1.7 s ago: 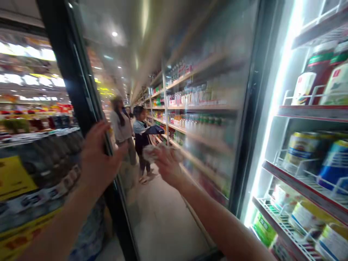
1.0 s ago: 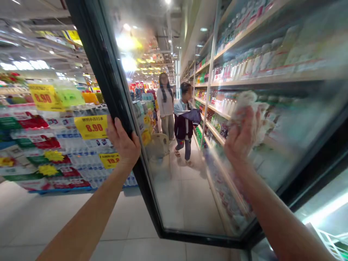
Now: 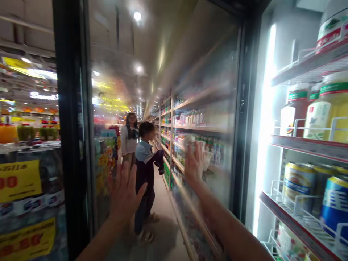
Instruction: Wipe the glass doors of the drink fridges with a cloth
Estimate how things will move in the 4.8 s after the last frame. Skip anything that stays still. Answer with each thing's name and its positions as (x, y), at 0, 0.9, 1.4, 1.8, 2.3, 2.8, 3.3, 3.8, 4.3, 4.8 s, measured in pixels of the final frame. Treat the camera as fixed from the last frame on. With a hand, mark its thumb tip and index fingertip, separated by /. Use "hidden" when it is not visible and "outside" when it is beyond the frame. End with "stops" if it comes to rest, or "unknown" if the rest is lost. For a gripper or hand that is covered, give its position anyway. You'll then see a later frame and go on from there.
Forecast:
crumpled white patterned cloth: (197, 152) (158, 176) (208, 205) outside hidden outside hidden hidden outside (254, 160)
glass fridge door: (163, 141) hidden hidden hidden (336, 187) stops
right hand: (192, 156)/(192, 144) (157, 191)/(155, 173) unknown

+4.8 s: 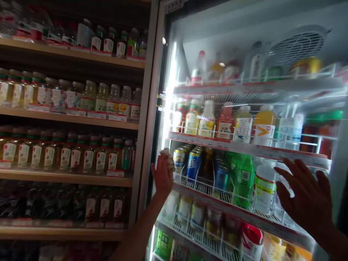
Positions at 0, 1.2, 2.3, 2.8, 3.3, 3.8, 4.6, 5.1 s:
crumpled white patterned cloth: (166, 161) (189, 134) (330, 116) (249, 109) (205, 125) (167, 129) (155, 188) (191, 172)
left hand: (175, 172)/(173, 160) (202, 146)/(199, 132) (227, 149)/(226, 130) (201, 141)/(197, 124) (187, 143)/(183, 127) (157, 150)/(153, 137) (148, 172)/(147, 158) (165, 185)/(167, 170)
right hand: (278, 179)/(270, 168) (284, 191)/(275, 178) (303, 122)/(308, 103) (253, 110)/(252, 95) (214, 127)/(208, 112) (166, 131)/(162, 123) (157, 187)/(152, 178) (190, 184)/(183, 174)

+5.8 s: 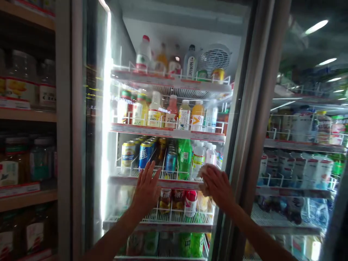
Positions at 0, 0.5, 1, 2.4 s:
crumpled white patterned cloth: (207, 181) (189, 154) (109, 179) (178, 161)
left hand: (157, 183)/(161, 169) (131, 192)/(137, 176) (81, 213)/(89, 192) (136, 192)/(141, 175)
right hand: (211, 177)/(205, 167) (184, 168)/(181, 157) (113, 189)/(107, 180) (177, 175)/(171, 164)

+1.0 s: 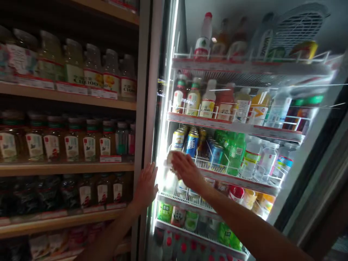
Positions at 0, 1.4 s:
crumpled white patterned cloth: (173, 160) (246, 155)
left hand: (153, 183)/(158, 168) (198, 176)/(203, 162)
right hand: (178, 170)/(173, 161) (243, 169)/(238, 157)

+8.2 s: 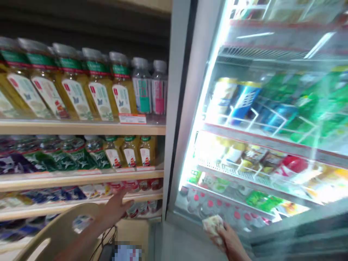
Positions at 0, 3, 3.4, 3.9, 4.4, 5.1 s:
crumpled white patterned cloth: (214, 228) outside outside outside (279, 36) (243, 65)
left hand: (125, 198)/(127, 191) (316, 131)/outside (317, 139)/outside (261, 117)/(300, 71) (222, 100)/(233, 54) (203, 122)/(209, 95)
right hand: (217, 230)/(213, 228) outside outside outside (270, 78)/(253, 58) (234, 102)/(213, 92)

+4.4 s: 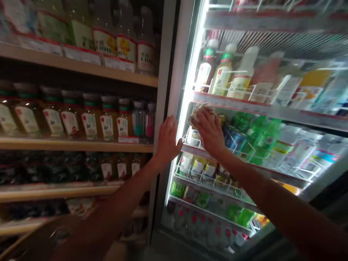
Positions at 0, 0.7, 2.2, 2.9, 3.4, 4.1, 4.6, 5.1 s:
crumpled white patterned cloth: (200, 116) (187, 126) (201, 136) (153, 175) outside (116, 239) (127, 212) (127, 216)
smartphone: hidden outside outside outside outside (123, 225) (130, 203) (132, 205)
left hand: (179, 140)/(179, 123) (171, 151)/(174, 136) (207, 153)/(200, 136) (149, 185)/(152, 177) outside (109, 250)/(116, 228) (123, 218)/(126, 202) (121, 221)/(125, 205)
right hand: (200, 132)/(192, 123) (183, 143)/(176, 135) (205, 155)/(195, 149) (210, 177)/(203, 168) outside (128, 226)/(127, 225) (135, 203)/(136, 201) (137, 205)/(138, 205)

